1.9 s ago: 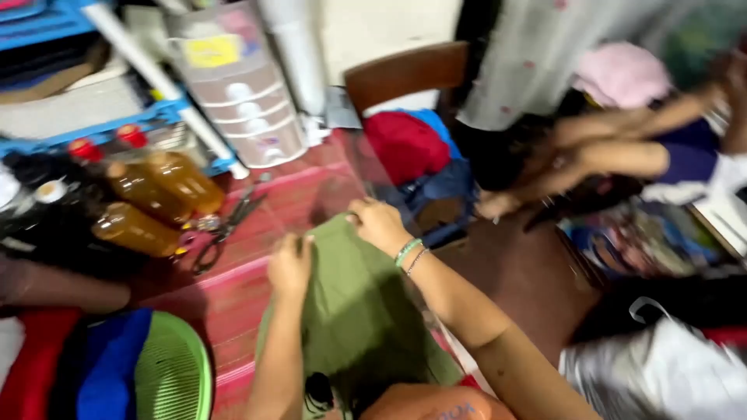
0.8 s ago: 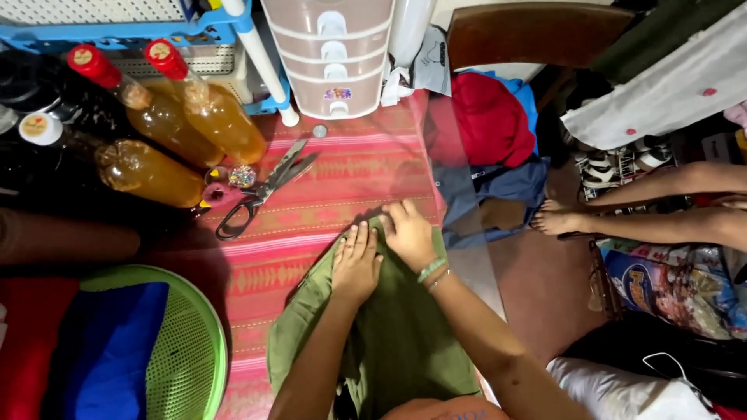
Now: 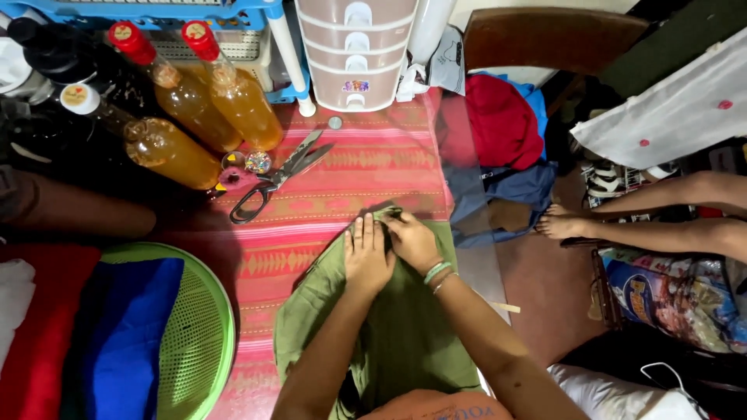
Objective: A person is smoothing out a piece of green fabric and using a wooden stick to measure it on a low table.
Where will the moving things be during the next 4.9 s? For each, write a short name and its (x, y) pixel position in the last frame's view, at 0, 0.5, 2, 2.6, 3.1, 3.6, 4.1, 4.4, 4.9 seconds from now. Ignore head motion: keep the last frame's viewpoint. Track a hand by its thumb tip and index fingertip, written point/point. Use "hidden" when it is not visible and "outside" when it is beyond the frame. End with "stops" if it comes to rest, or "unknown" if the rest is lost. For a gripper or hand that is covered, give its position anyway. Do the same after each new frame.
olive green dress: (385, 321) (381, 320) (366, 294) (366, 294) (366, 294) (366, 294) (366, 294) (366, 294) (374, 320)
left hand: (392, 252)/(377, 221) (393, 252)/(386, 219) (266, 156)/(257, 160) (260, 159)/(251, 161) (257, 155)/(248, 161) (257, 154)/(247, 161) (253, 167)/(244, 160) (338, 215)/(332, 212) (381, 238)/(382, 240)

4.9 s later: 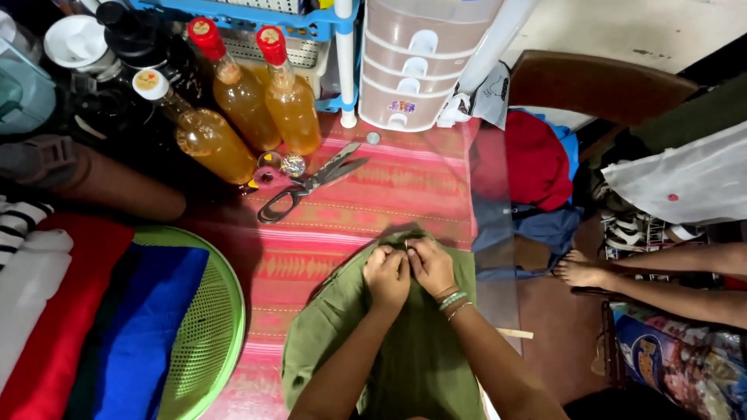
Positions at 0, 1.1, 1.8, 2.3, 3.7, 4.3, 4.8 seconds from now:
left hand: (406, 255)/(407, 257) (385, 242)/(382, 240) (387, 247)/(384, 238) (384, 238)/(382, 232) (386, 241)/(385, 226) (381, 236)/(382, 228) (383, 235)/(383, 228)

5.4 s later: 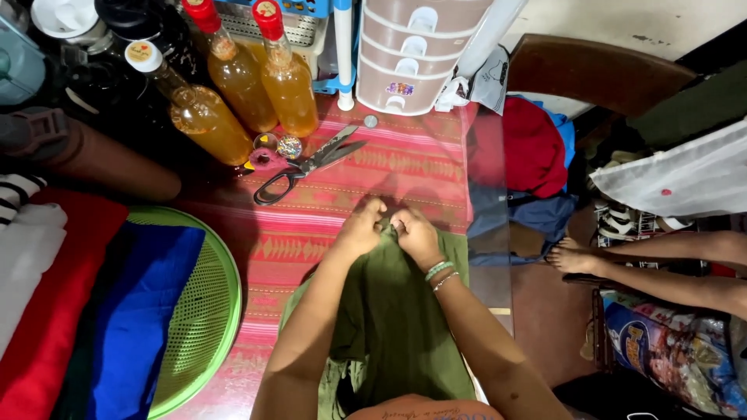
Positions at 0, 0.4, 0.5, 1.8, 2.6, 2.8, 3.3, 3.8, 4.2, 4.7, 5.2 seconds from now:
left hand: (379, 227)/(382, 210) (383, 225)/(385, 209) (384, 225)/(386, 208) (380, 228)/(379, 219) (378, 228)/(378, 211) (382, 230)/(380, 210) (371, 230)/(373, 217) (406, 263)/(396, 229) (413, 266)/(402, 230) (410, 309)/(399, 270) (437, 376)/(431, 334)
right hand: (395, 222)/(393, 221) (396, 220)/(392, 218) (397, 220)/(392, 219) (392, 229)/(387, 222) (392, 224)/(394, 216) (392, 225)/(394, 219) (401, 228)/(398, 217) (414, 226)/(414, 217) (422, 273)/(421, 260) (427, 275)/(426, 263) (427, 271)/(429, 258)

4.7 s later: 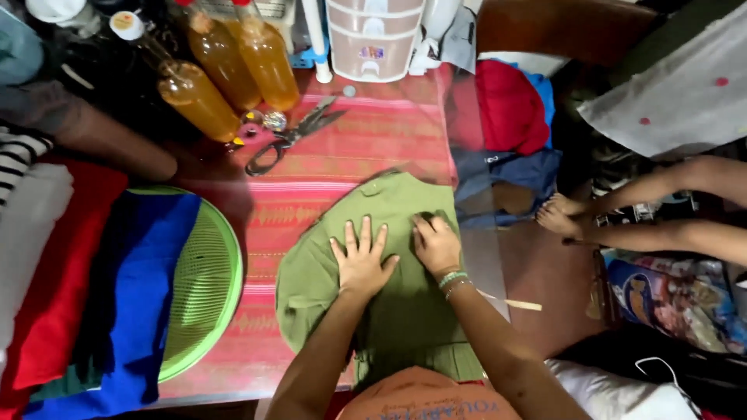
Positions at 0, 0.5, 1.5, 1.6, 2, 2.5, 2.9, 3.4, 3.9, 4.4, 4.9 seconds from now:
olive green dress: (376, 280) (376, 280) (375, 271) (372, 266) (375, 245) (387, 290) (385, 282) (387, 278) (366, 274) (357, 267) (358, 263)
left hand: (398, 260)/(386, 225) (429, 322)/(420, 282) (425, 298)/(408, 260) (419, 284)/(403, 247) (411, 243)/(400, 207) (416, 285)/(405, 245) (402, 311)/(398, 282) (304, 256)/(287, 256) (242, 220)/(238, 207) (341, 253)/(319, 226) (301, 215)/(300, 209)
right hand: (414, 228)/(412, 216) (414, 226)/(416, 215) (442, 386)/(444, 378) (433, 385)/(433, 365) outside outside (475, 371)/(481, 362) (500, 302)/(508, 271) (408, 264)/(413, 244) (410, 263)/(413, 241) (410, 254)/(411, 237)

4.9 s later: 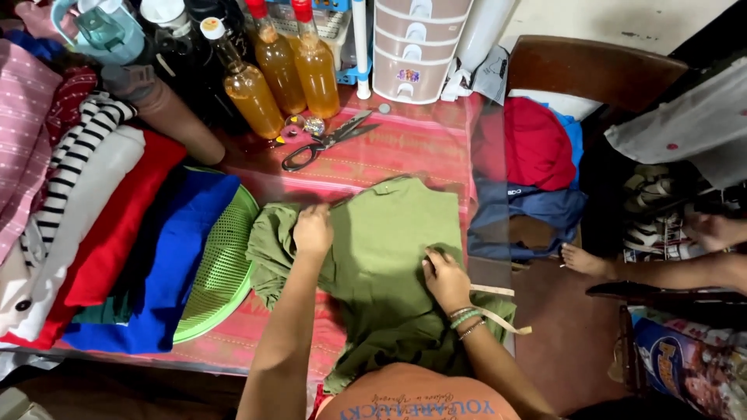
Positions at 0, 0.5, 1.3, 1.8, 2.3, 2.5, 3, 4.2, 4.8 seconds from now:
olive green dress: (373, 268) (373, 267) (380, 271) (380, 271) (380, 271) (380, 271) (380, 271) (390, 267) (393, 266)
left hand: (327, 215)/(326, 210) (334, 218)/(327, 214) (375, 226)/(364, 201) (395, 208)/(388, 187) (416, 229)/(402, 192) (414, 232)/(408, 202) (413, 223)/(403, 191) (411, 187)/(408, 185) (407, 184)/(406, 181)
right hand: (424, 263)/(426, 248) (424, 262)/(425, 251) (424, 266)/(426, 248) (425, 258)/(425, 239) (433, 262)/(434, 242) (434, 249)/(434, 235) (428, 202)/(430, 193) (451, 211)/(454, 200) (459, 200)/(460, 192)

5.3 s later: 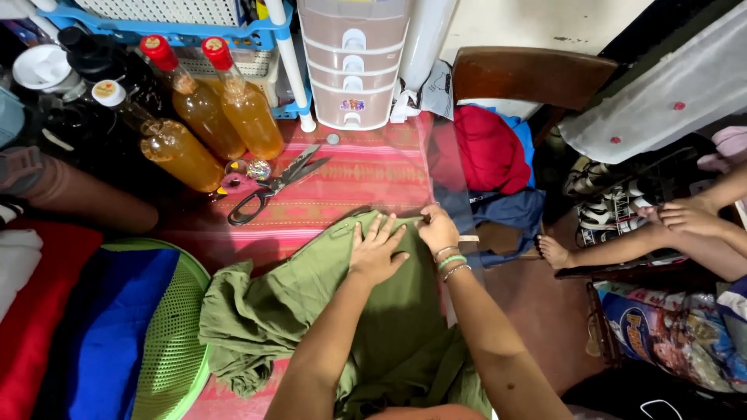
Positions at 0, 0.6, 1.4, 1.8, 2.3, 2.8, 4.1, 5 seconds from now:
beige measuring tape: (468, 238) (475, 258) (441, 278) (463, 307) (463, 323) (413, 303) (398, 231) (396, 232)
left hand: (407, 256)/(403, 228) (405, 249)/(400, 225) (444, 289)/(445, 268) (448, 300)/(443, 271) (410, 329)/(415, 328) (365, 300)/(362, 301) (384, 258)/(368, 231) (389, 260)/(374, 233)
right hand: (416, 223)/(422, 214) (427, 241)/(430, 232) (440, 273)/(427, 259) (453, 281)/(440, 265) (527, 300)/(502, 271) (460, 307)/(457, 301) (443, 228)/(450, 226) (421, 244)/(420, 229)

